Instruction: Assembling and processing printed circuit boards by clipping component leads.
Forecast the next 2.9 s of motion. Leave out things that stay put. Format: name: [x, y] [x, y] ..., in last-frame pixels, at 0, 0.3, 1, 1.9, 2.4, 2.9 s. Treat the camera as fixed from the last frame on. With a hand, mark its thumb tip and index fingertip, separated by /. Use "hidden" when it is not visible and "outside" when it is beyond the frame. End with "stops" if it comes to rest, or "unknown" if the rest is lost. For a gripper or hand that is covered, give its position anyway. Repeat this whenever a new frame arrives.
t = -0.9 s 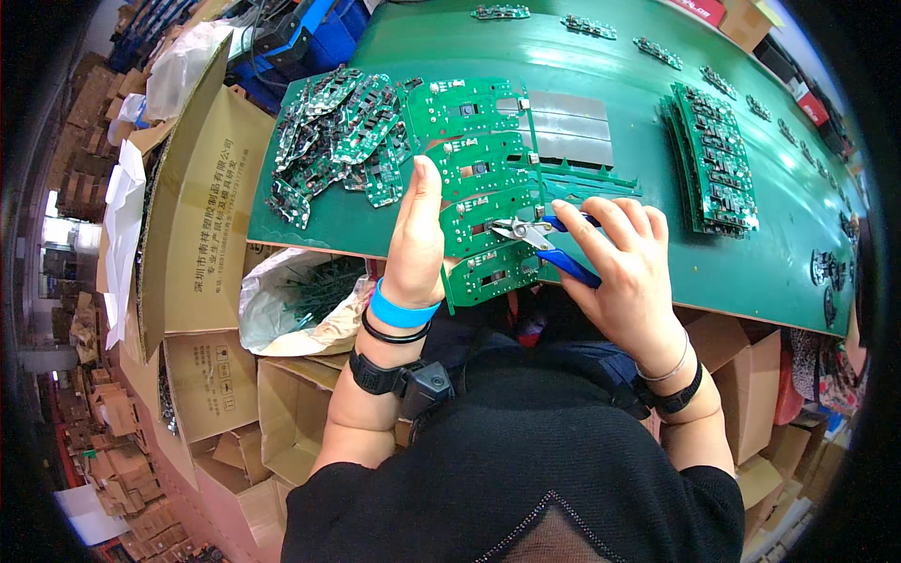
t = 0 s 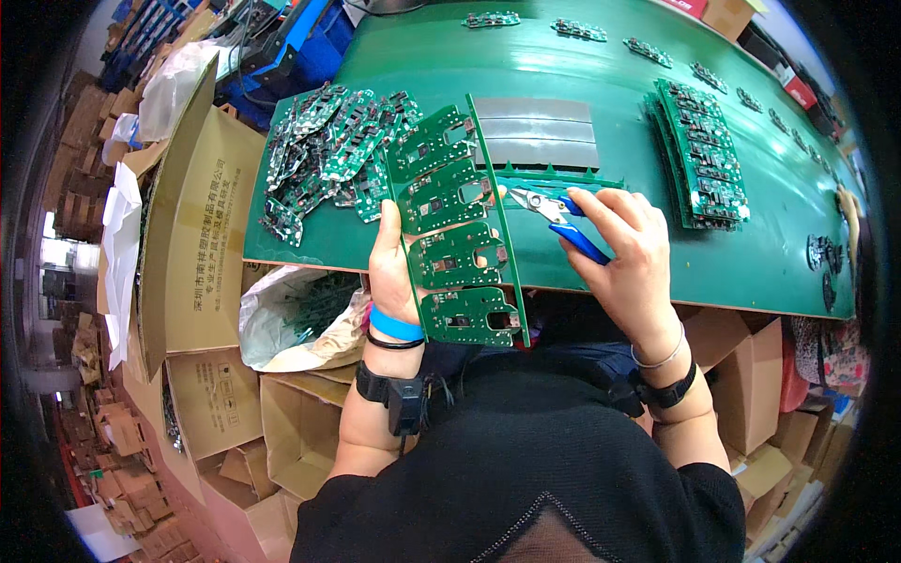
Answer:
green circuit board panel: [453, 225] [449, 222] [445, 185] [439, 183] [455, 216] [455, 220]
blue-handled flush cutters: [562, 215] [561, 214] [530, 273] [534, 267] [584, 207] [558, 215]
left hand: [388, 197]/[456, 168] [380, 192]/[456, 163] [370, 152]/[448, 134] [359, 153]/[437, 133] [381, 181]/[455, 159] [386, 184]/[460, 159]
right hand: [578, 241]/[579, 193] [576, 243]/[581, 189] [560, 296]/[545, 234] [563, 293]/[543, 236] [592, 234]/[597, 185] [577, 241]/[579, 185]

